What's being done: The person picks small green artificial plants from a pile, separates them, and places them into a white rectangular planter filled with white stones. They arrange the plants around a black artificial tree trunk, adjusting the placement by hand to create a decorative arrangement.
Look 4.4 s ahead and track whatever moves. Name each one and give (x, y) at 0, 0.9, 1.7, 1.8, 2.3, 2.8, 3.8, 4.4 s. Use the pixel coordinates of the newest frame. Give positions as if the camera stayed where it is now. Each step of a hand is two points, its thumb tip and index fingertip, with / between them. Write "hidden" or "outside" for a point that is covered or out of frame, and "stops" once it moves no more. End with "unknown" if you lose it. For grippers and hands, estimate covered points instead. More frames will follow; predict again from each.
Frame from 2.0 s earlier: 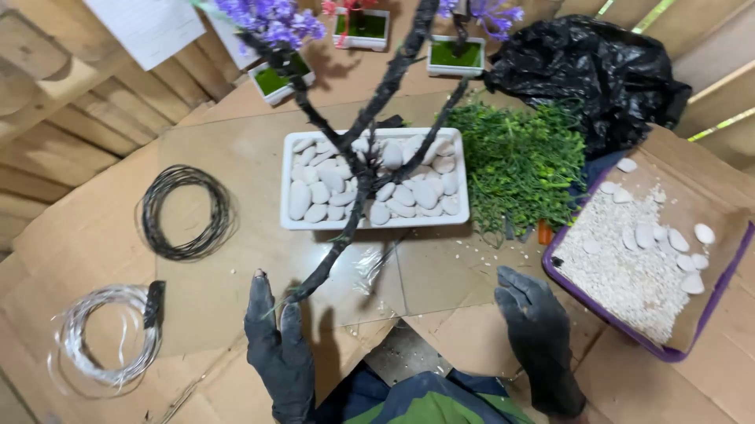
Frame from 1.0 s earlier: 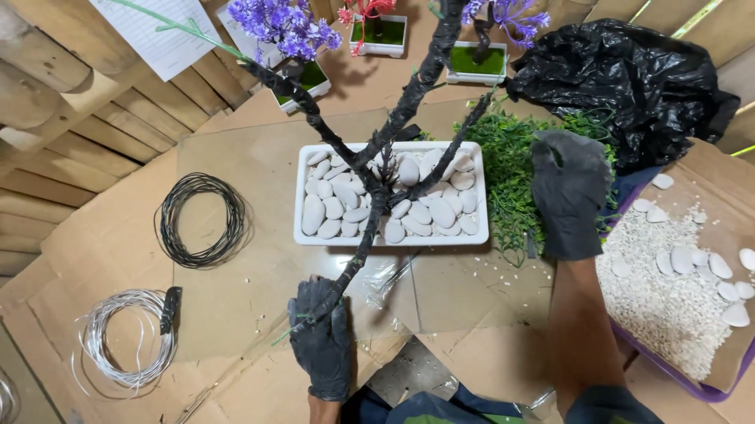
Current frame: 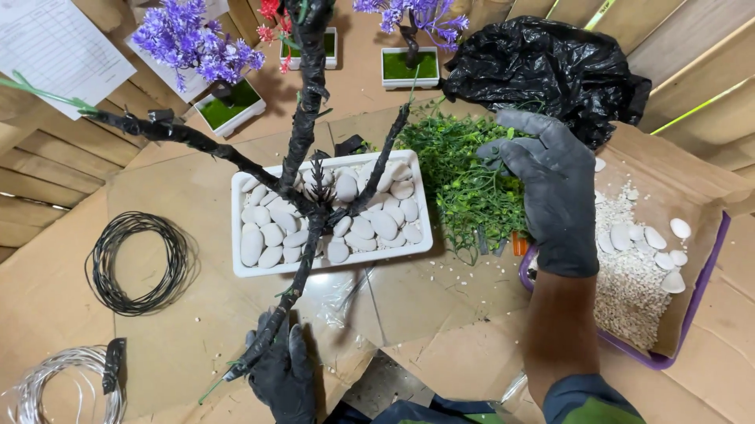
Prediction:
green artificial sprig: hidden hidden hidden hidden hidden hidden (428, 279) (380, 312)
left hand: (298, 328)/(285, 312) (299, 324)/(290, 313) (302, 328)/(291, 315) (304, 325)/(291, 312) (295, 332)/(286, 317) (306, 326)/(292, 314) (407, 307)/(380, 273) (369, 303)/(368, 304)
right hand: (500, 143)/(500, 118) (484, 129)/(487, 109) (494, 153)/(489, 137) (502, 160)/(495, 162) (472, 136)/(482, 98) (494, 125)/(499, 118) (455, 252)/(444, 237) (498, 229)/(510, 208)

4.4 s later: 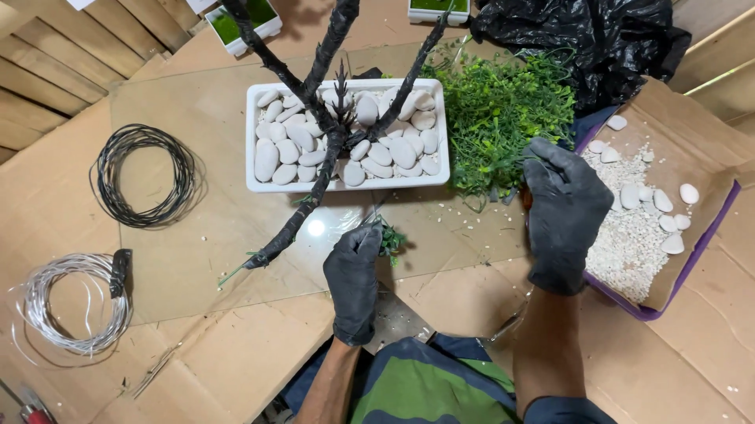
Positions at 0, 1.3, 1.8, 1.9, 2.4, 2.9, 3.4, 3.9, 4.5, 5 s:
green artificial sprig: (390, 240) (404, 265) (396, 268) (375, 265) (313, 227) (304, 239) stops
yellow-green artificial sprig: hidden (469, 223) (389, 251) (367, 250) hidden hidden hidden hidden hidden hidden
long-stemmed green sprig: hidden hidden (456, 239) (456, 239) (459, 236) (445, 243) (357, 261) hidden hidden hidden
green artificial sprig: hidden hidden hidden hidden hidden hidden hidden (486, 195) (462, 215) (441, 225)
left hand: (381, 231)/(379, 232) (401, 245)/(400, 249) (396, 264)/(391, 266) (372, 258)/(366, 259) (306, 233)/(300, 228) (371, 262)/(350, 246) (332, 256)/(319, 243) (258, 247)/(264, 233) (298, 272)/(288, 258) (404, 225)/(405, 215)
right hand: (523, 160)/(539, 138) (499, 224)/(507, 214) (397, 274)/(407, 263) (394, 281)/(403, 274) (455, 242)/(470, 229) (448, 248)/(466, 241) (455, 231)/(463, 204) (467, 221)/(481, 208) (499, 229)/(495, 225) (486, 244)/(491, 249)

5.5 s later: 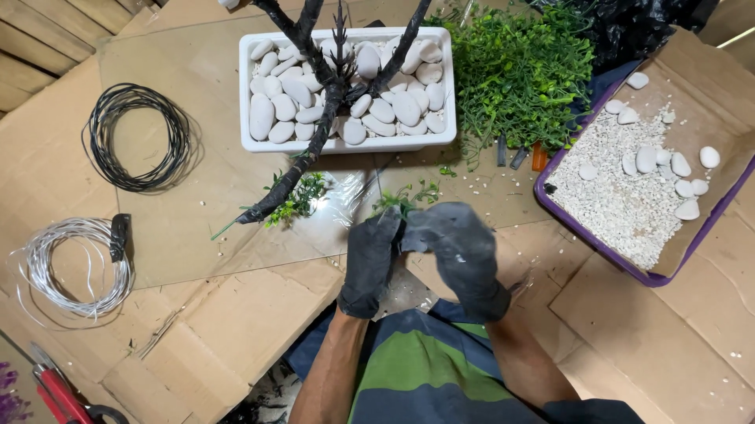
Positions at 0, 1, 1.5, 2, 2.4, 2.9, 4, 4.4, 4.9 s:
green artificial sprig: (403, 201) (309, 196) hidden hidden hidden hidden hidden hidden hidden
green artificial sprig: hidden hidden hidden (470, 171) (335, 230) (311, 192) hidden hidden hidden
green artificial sprig: hidden hidden hidden hidden hidden (580, 35) (439, 185) (317, 199) (303, 184)
left hand: (403, 209)/(411, 217) (281, 200)/(259, 186) (305, 244)/(292, 232) (425, 224)/(398, 180) (337, 232)/(316, 217) (282, 206)/(270, 190) (258, 191)/(245, 178) (258, 183)/(252, 176) (236, 205)/(221, 185)
right hand: (420, 223)/(418, 223) (486, 155)/(495, 136) (540, 52)/(540, 42) (494, 141)/(482, 130) (501, 143)/(513, 108) (574, 41)/(571, 35) (453, 174)/(456, 157) (333, 183)/(339, 172) (372, 189)/(375, 171)

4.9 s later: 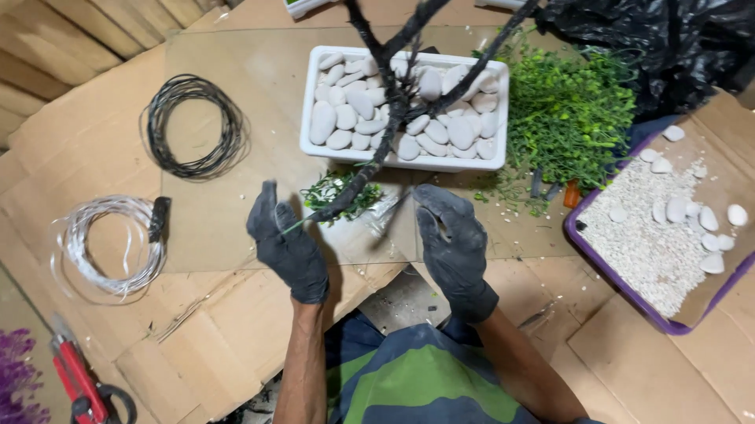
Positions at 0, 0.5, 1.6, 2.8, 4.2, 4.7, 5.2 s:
yellow-green artificial sprig: hidden hidden (648, 56) (445, 256) (447, 268) (448, 270) (450, 254)
left hand: (285, 206)/(273, 185) (350, 211)/(348, 195) (357, 236)/(347, 217) (471, 253)/(476, 244) (473, 267)/(478, 261) (474, 269)/(479, 262) (475, 248)/(463, 221)
right hand: (416, 207)/(421, 190) (591, 147)/(605, 128) (664, 62)/(668, 48) (541, 144)/(547, 157) (594, 122)/(598, 130) (533, 105)/(521, 90) (588, 165)/(591, 142)

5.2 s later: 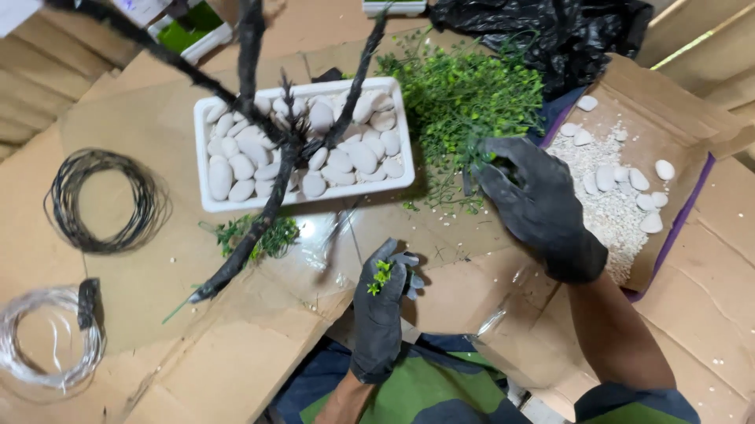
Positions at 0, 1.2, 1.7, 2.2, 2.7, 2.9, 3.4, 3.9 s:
black plastic bag: (554, 33) (554, 33) (554, 33) (554, 33) outside outside outside outside
green artificial sprig: (478, 157) (267, 226) hidden hidden hidden hidden hidden hidden
leafy green artificial sprig: hidden hidden (521, 46) (516, 38) outside outside (520, 22) outside
left hand: (399, 267)/(390, 239) (278, 244)/(281, 230) (269, 231)/(244, 215) (264, 241)/(243, 234) (261, 301)/(246, 288) (249, 306)/(244, 290) (315, 293)/(323, 304) (355, 312)/(370, 303)
right hand: (477, 167)/(476, 143) (300, 250)/(286, 224) (541, 69)/(535, 65) (535, 25)/(538, 16) outside outside (568, 9)/(549, 22) outside

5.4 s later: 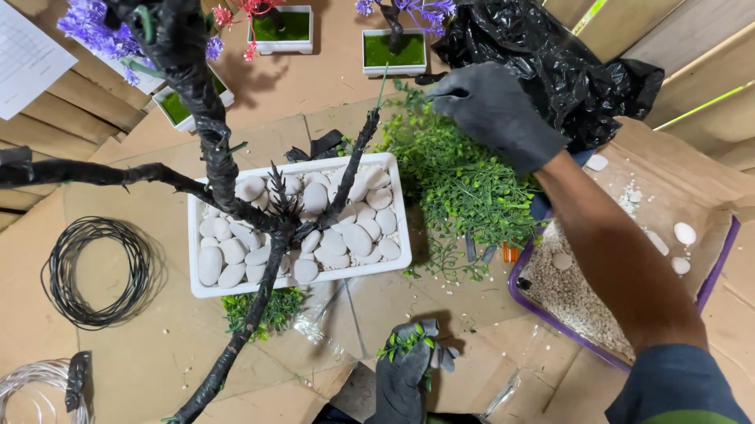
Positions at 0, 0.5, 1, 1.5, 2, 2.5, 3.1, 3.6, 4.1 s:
leafy green artificial sprig: (407, 345) (427, 341) (424, 322) (415, 330) (423, 334) (417, 325) (427, 264) (432, 264) (415, 308)
green artificial sprig: (419, 104) (470, 178) (457, 339) hidden hidden hidden hidden hidden hidden
green artificial sprig: hidden hidden hidden (429, 123) (495, 118) (562, 136) (462, 253) hidden hidden
left hand: (422, 343)/(441, 316) (478, 345)/(459, 315) (446, 316)/(458, 317) (441, 328)/(455, 332) (453, 336)/(464, 316) (447, 321)/(456, 297) (465, 260)/(445, 243) (455, 268)/(436, 251) (432, 321)/(434, 306)
right hand: (435, 102)/(434, 101) (494, 184)/(488, 180) (430, 167)/(421, 159) (436, 139)/(437, 129) (509, 136)/(505, 131) (560, 154)/(552, 155) (469, 279)/(474, 272) (488, 281)/(448, 221) (464, 221)/(455, 208)

